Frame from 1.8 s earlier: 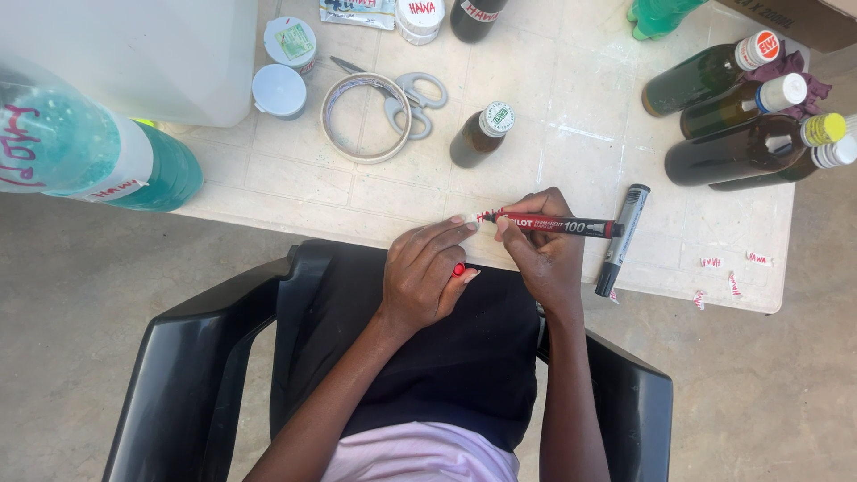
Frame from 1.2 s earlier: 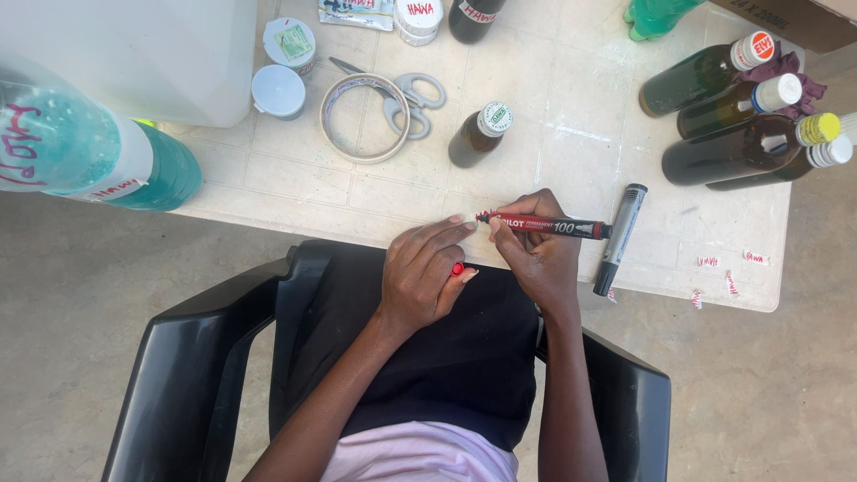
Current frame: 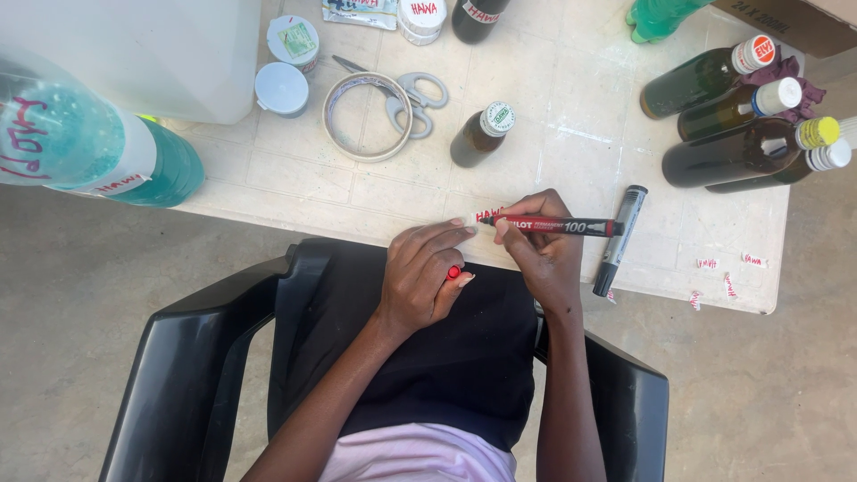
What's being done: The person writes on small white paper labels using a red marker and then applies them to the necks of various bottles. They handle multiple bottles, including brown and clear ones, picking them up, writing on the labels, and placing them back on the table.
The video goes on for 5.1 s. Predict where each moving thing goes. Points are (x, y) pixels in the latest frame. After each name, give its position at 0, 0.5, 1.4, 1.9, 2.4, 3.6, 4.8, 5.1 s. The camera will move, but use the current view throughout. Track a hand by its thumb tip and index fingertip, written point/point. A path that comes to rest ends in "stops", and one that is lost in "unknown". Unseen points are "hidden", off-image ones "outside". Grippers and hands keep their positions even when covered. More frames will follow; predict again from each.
red marker: (552, 225) (599, 224) (626, 240) (546, 368) (497, 392) (448, 362) (417, 242) (428, 247)
red marker cap: (453, 273) (451, 273) (443, 249) (480, 263) (483, 309) (449, 325) (421, 226) (444, 170)
left hand: (476, 277)/(465, 264) (470, 276)/(464, 266) (450, 254)/(462, 219) (463, 241)/(489, 235) (477, 284)/(499, 298) (430, 254)/(447, 311) (447, 219)/(442, 193) (497, 161)/(477, 113)
right hand: (497, 219)/(503, 214) (546, 212)/(553, 210) (574, 226)/(583, 222) (512, 323)/(529, 322) (482, 338)/(487, 343) (453, 351)/(429, 377) (530, 213)/(535, 221) (525, 214)/(531, 220)

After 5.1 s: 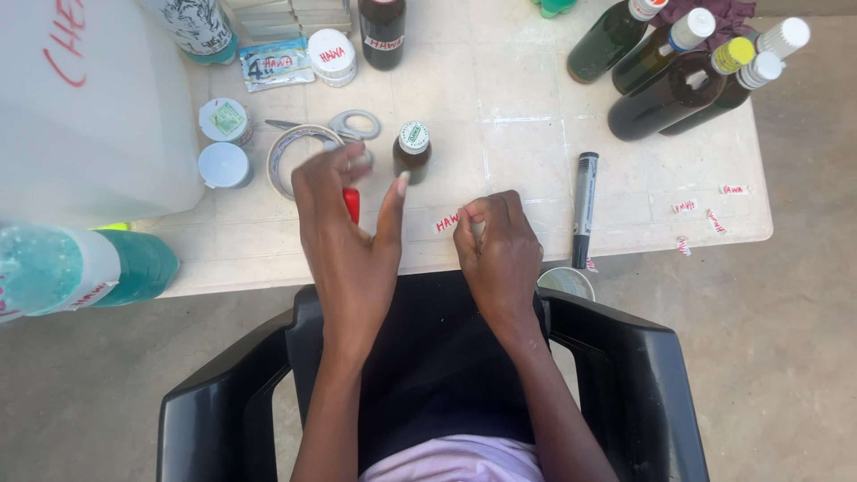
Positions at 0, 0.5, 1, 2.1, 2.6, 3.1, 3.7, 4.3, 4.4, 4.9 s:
red marker: (367, 272) (386, 274) (405, 276) (426, 282) (432, 290) (430, 289) (422, 281) (408, 274) stops
red marker cap: (351, 204) (393, 172) (394, 200) (409, 219) (408, 223) (402, 224) (395, 221) (362, 228) stops
white HAWA label: (450, 221) (447, 222) (473, 216) (455, 197) (455, 202) (442, 202) (439, 204) (404, 87) (382, 93) (378, 83)
small brown bottle with white cap: (411, 154) (413, 156) (420, 179) (429, 192) (437, 197) (429, 193) (431, 195) (406, 66) (388, 71) (382, 60)
left hand: (397, 181)/(362, 146) (451, 165)/(404, 113) (427, 170)/(431, 154) (435, 202)/(422, 158) (437, 202)/(428, 164) (436, 201)/(428, 164) (406, 207)/(409, 175) (361, 200)/(390, 203) stops
right hand: (464, 213)/(472, 218) (464, 218)/(467, 221) (490, 219)/(499, 220) (454, 198)/(468, 199) (493, 200)/(503, 201) (458, 210)/(450, 182) (420, 227)/(437, 168) (383, 86)/(407, 45) (365, 94)/(393, 59) (355, 87)/(393, 55)

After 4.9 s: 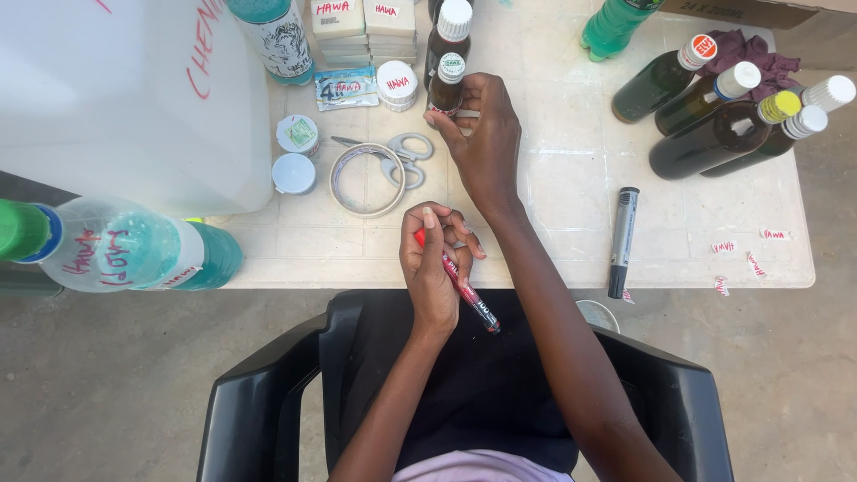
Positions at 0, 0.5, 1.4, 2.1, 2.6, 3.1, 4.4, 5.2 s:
red marker: (462, 285) (467, 287) (511, 267) (503, 258) (515, 263) (483, 277) (479, 278) (477, 282)
red marker cap: (420, 238) (423, 238) (484, 226) (481, 223) (487, 224) (471, 227) (463, 225) (462, 226)
left hand: (427, 213)/(447, 222) (428, 215)/(452, 212) (475, 225)/(496, 207) (480, 225)/(489, 226) (500, 222)/(502, 223) (463, 219)/(477, 207) (454, 213)/(471, 208) (454, 218)/(471, 210)
right hand: (425, 112)/(462, 87) (507, 215)/(517, 211) (524, 257)/(505, 261) (512, 262)/(504, 264) (513, 264)/(516, 259) (852, 239)/(832, 246) (811, 256)/(797, 244) (805, 236)/(811, 241)

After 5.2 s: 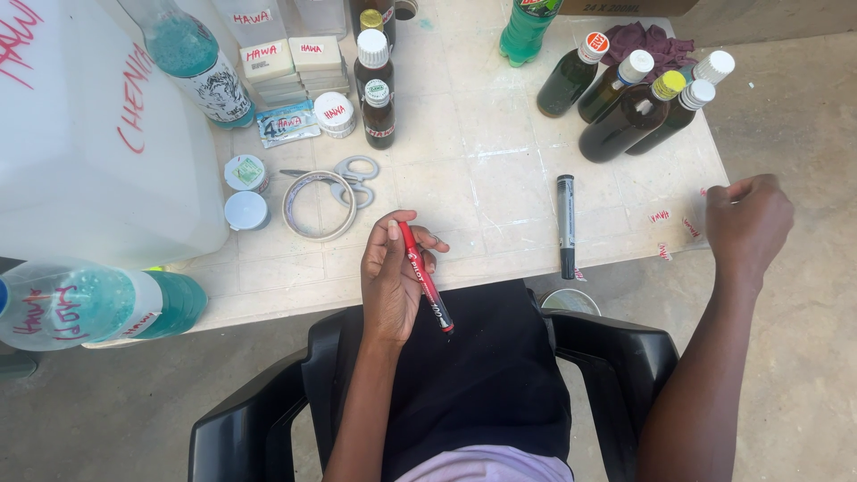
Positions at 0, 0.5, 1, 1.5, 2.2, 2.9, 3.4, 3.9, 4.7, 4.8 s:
red marker: (428, 283) (430, 283) (433, 287) (481, 257) hidden hidden hidden hidden hidden hidden
red marker cap: (406, 233) (408, 233) (413, 236) (484, 174) (614, 106) (501, 166) (372, 230) (375, 242) stops
small white HAWA label: (704, 193) (729, 156) (706, 150) (651, 145) (664, 133) (573, 190) (430, 237) stops
brown bottle with yellow cap: (625, 122) (625, 122) (625, 122) (625, 122) (635, 112) (532, 155) (402, 204) (414, 209) stops
left hand: (396, 226)/(413, 217) (398, 225)/(415, 217) (401, 227)/(421, 223) (514, 165)/(513, 146) (640, 135)/(625, 93) (563, 180)/(529, 123) (428, 225)/(383, 177) (434, 242)/(391, 176) (425, 238)/(397, 177) (424, 237)/(396, 177)
right hand: (726, 195)/(731, 198) (733, 161)/(737, 166) (712, 154)/(743, 151) (647, 151)/(654, 152) (641, 143)/(644, 141) (553, 189)/(559, 189) (429, 232)/(435, 226) (431, 232)/(444, 218) (457, 217)/(447, 212) (458, 224)/(445, 212)

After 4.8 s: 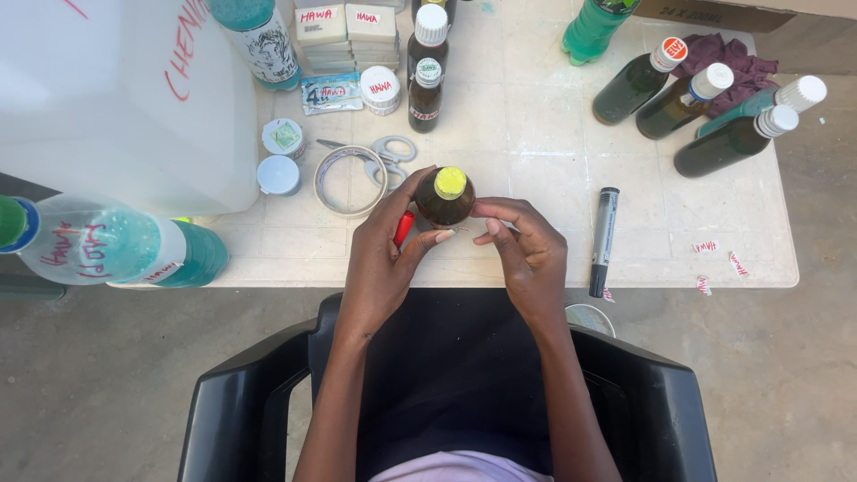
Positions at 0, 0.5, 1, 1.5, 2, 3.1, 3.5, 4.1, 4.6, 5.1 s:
red marker: hidden hidden hidden hidden hidden (417, 297) (429, 287) (409, 289) (433, 362) (405, 343)
red marker cap: (404, 228) (400, 226) (400, 227) (401, 232) (367, 238) (395, 280) (397, 253) (367, 249) (403, 318) (352, 310)
left hand: (451, 228)/(432, 161) (447, 228)/(429, 160) (446, 225)/(428, 157) (445, 227)/(427, 158) (425, 228)/(382, 168) (371, 262)/(398, 276) (380, 244)/(423, 257) (344, 246)/(388, 275) (368, 315)/(440, 345) (315, 306)/(377, 346)
right hand: (488, 219)/(476, 205) (450, 243)/(475, 200) (464, 214)/(472, 192) (469, 214)/(475, 196) (489, 213)/(486, 207) (419, 307)/(426, 320) (427, 298)/(453, 322) (400, 297)/(431, 297) (443, 364)/(441, 414) (404, 347)/(420, 327)

